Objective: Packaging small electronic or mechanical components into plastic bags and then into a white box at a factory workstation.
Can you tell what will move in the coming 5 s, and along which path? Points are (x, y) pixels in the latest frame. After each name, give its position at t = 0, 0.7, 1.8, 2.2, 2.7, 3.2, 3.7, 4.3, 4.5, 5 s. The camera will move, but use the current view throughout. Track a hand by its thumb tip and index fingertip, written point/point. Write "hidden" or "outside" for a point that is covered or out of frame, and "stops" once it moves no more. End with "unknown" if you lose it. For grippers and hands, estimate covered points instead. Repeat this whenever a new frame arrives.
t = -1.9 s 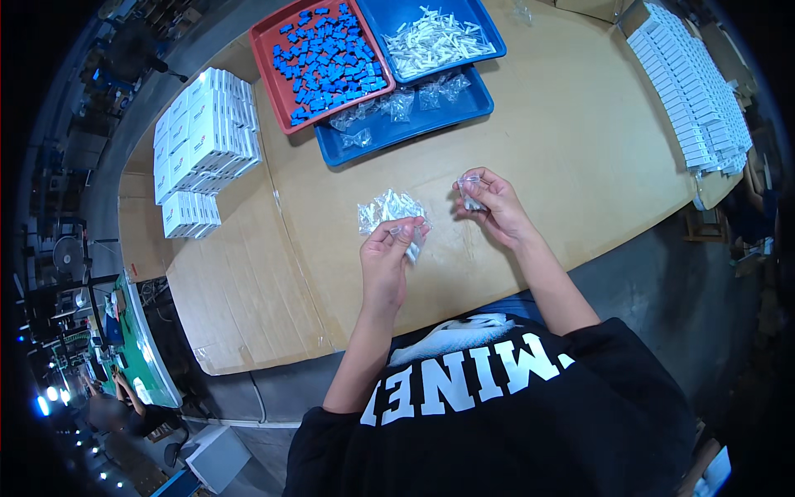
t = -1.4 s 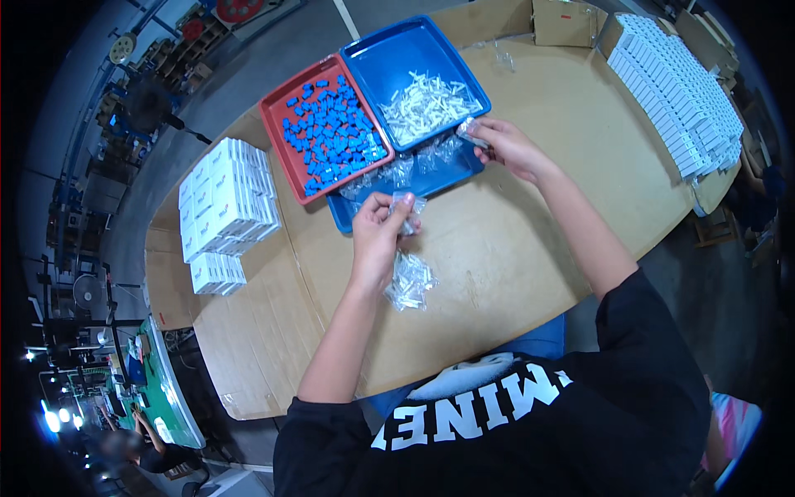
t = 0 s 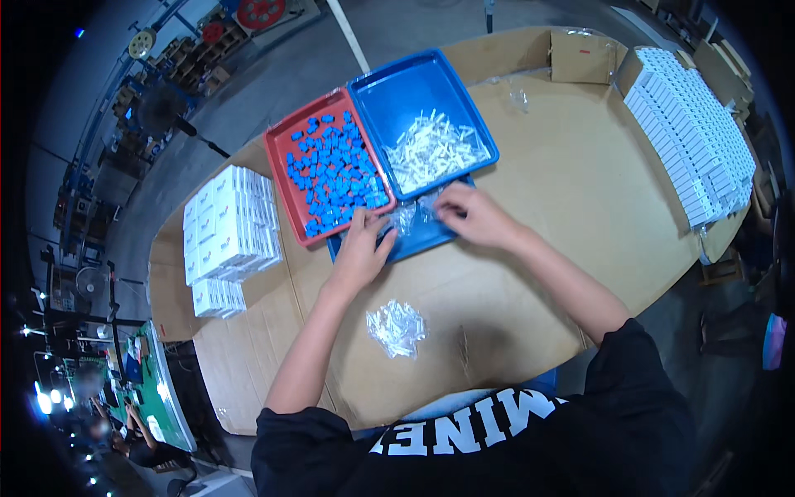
small clear plastic parts bag: hidden hidden (385, 332) (407, 338) (405, 345) (409, 338) (411, 241) (419, 113) (417, 115) (408, 152)
small clear plastic parts bag: hidden hidden (447, 313) (437, 318) (436, 323) (455, 313) (473, 194) (452, 94) (453, 95) (464, 132)
left hand: (393, 229)/(388, 217) (381, 250)/(369, 246) (392, 325)/(390, 322) (388, 330)/(399, 320) (391, 339)/(405, 323) (401, 330)/(407, 327) (400, 223)/(416, 231) (425, 111)/(410, 106) (416, 106)/(404, 107) (400, 156)/(406, 143)
right hand: (441, 208)/(439, 204) (406, 241)/(406, 232) (449, 302)/(442, 302) (440, 309)/(431, 302) (439, 308)/(427, 306) (448, 310)/(449, 308) (458, 195)/(464, 202) (447, 84)/(446, 78) (444, 82)/(441, 78) (457, 126)/(452, 127)

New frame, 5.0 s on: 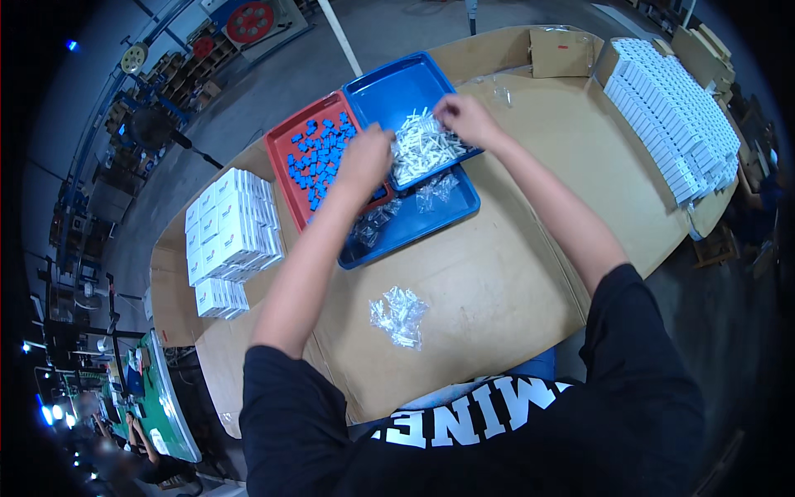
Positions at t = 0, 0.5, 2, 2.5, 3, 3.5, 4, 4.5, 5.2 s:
small clear plastic parts bag: hidden hidden (377, 324) (393, 349) (373, 346) (377, 343) (374, 341) (388, 339) (392, 330)
small clear plastic parts bag: hidden hidden (405, 291) (407, 293) (409, 299) (439, 292) (441, 290) (443, 289) (453, 283)
left hand: (385, 153)/(390, 140) (376, 222)/(363, 215) (384, 325)/(381, 318) (400, 347)/(403, 335) (363, 339)/(377, 326) (359, 338)/(372, 324) (374, 334)/(379, 326) (361, 326)/(384, 316) (390, 321)/(392, 311)
right hand: (436, 121)/(432, 123) (388, 218)/(394, 207) (409, 321)/(410, 314) (420, 310)/(423, 305) (418, 297)/(418, 293) (437, 280)/(426, 279) (436, 288)/(431, 284) (438, 283)/(439, 279) (449, 274)/(453, 272)

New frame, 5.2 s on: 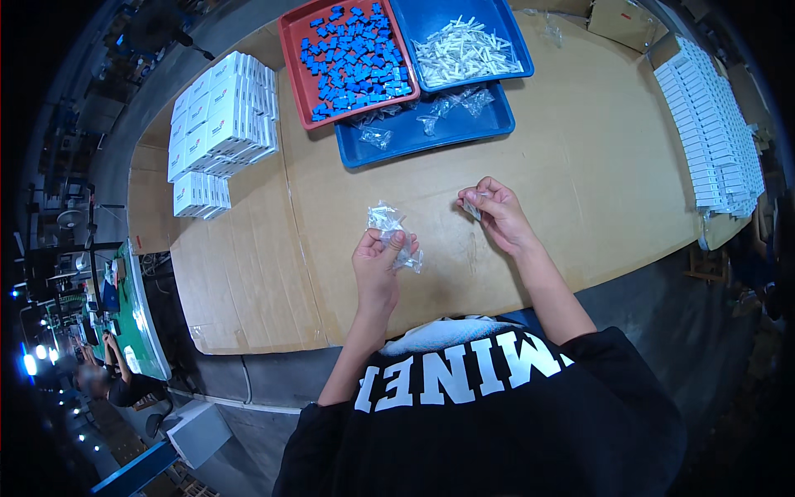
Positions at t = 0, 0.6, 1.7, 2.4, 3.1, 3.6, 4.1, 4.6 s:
small clear plastic parts bag: (395, 242) (402, 245) (411, 240) (430, 262) (438, 102) (442, 11) outside (417, 95)
small clear plastic parts bag: (472, 205) (472, 202) (475, 197) (484, 185) (499, 67) outside (479, 4) (465, 92)
left hand: (396, 231)/(399, 222) (393, 230)/(410, 227) (394, 223)/(424, 216) (437, 282)/(448, 255) (453, 92)/(449, 101) outside outside (421, 87)/(419, 85)
right hand: (471, 194)/(476, 193) (473, 191)/(470, 191) (481, 181)/(465, 182) (490, 190)/(484, 174) (506, 64)/(494, 55) outside outside (480, 79)/(474, 75)

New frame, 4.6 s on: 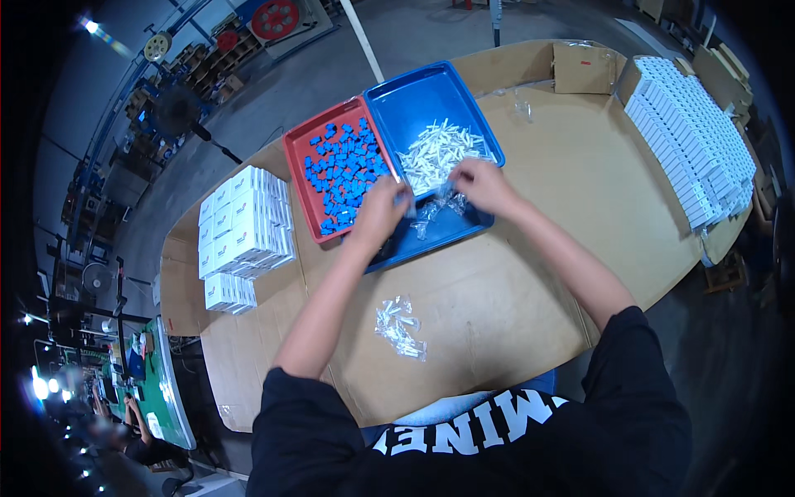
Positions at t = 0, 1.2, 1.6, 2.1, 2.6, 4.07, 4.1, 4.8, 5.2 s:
small clear plastic parts bag: hidden (404, 335) (384, 357) (388, 343) (395, 328) (421, 103) (425, 105) hidden hidden
small clear plastic parts bag: hidden (399, 305) (398, 302) (416, 294) (445, 300) (445, 100) (449, 102) hidden hidden
left hand: (410, 196)/(409, 194) (411, 341)/(407, 324) (372, 349)/(376, 342) (371, 337)/(389, 327) (385, 322)/(395, 310) (421, 97)/(418, 94) (421, 100)/(419, 96) (398, 293)/(397, 275) (395, 358)/(400, 346)
right hand: (460, 179)/(454, 176) (419, 323)/(419, 318) (409, 300)/(415, 297) (427, 289)/(420, 283) (450, 290)/(441, 288) (443, 93)/(444, 91) (448, 96)/(448, 94) (432, 305)/(431, 296) (429, 347)/(431, 340)

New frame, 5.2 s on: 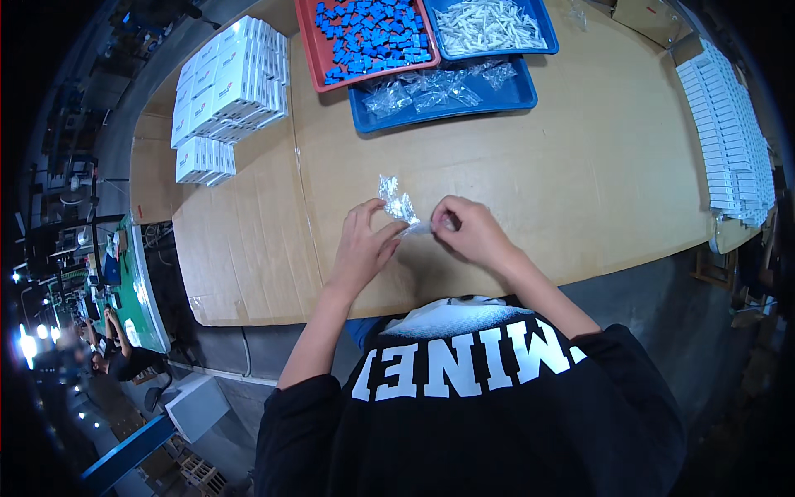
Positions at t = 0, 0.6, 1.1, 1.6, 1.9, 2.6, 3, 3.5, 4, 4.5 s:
small clear plastic parts bag: (400, 214) (408, 212) (417, 210) (431, 188) (466, 101) outside outside hidden hidden hidden
small clear plastic parts bag: (420, 229) (483, 195) (479, 193) (496, 171) (537, 73) (517, 3) outside hidden hidden hidden
left hand: (393, 239)/(401, 225) (388, 201)/(399, 194) (408, 196)/(418, 186) (427, 164)/(428, 169) (461, 69)/(472, 83) outside outside (433, 106)/(427, 100) (379, 215)/(378, 201) (386, 208)/(383, 200)
right hand: (436, 230)/(439, 223) (486, 177)/(476, 174) (487, 180)/(470, 178) (493, 159)/(496, 157) (529, 50)/(522, 53) outside outside (472, 106)/(469, 99) (422, 226)/(418, 216) (418, 217)/(418, 214)

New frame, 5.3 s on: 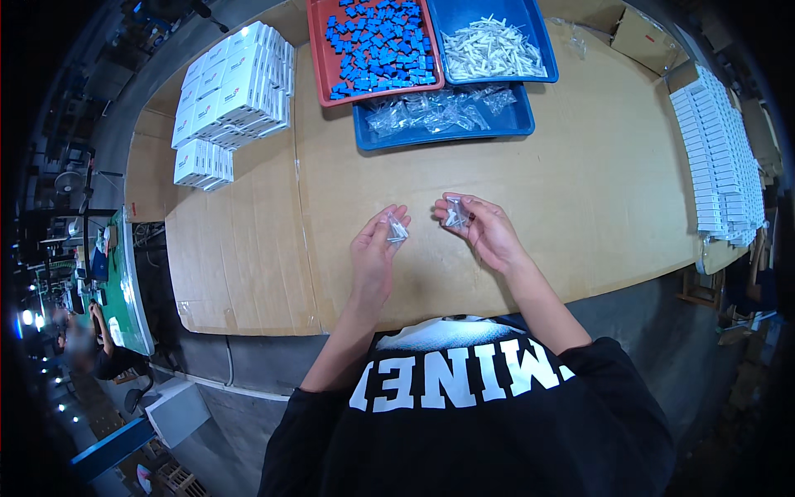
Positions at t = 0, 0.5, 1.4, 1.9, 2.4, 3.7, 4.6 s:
small clear plastic parts bag: (396, 230) (406, 229) (434, 119) (471, 14) (469, 10) hidden hidden
small clear plastic parts bag: (456, 214) (455, 213) (504, 107) (512, 11) outside hidden hidden
left hand: (382, 218)/(392, 208) (389, 219)/(401, 209) (435, 90)/(441, 110) (473, 5)/outside (467, 5)/(466, 3) (383, 227)/(370, 206) (260, 273)/(240, 268)
right hand: (466, 198)/(446, 197) (463, 201)/(446, 199) (499, 82)/(503, 100) (513, 3)/(517, 7) outside (494, 228)/(491, 218) (220, 80)/(226, 64)

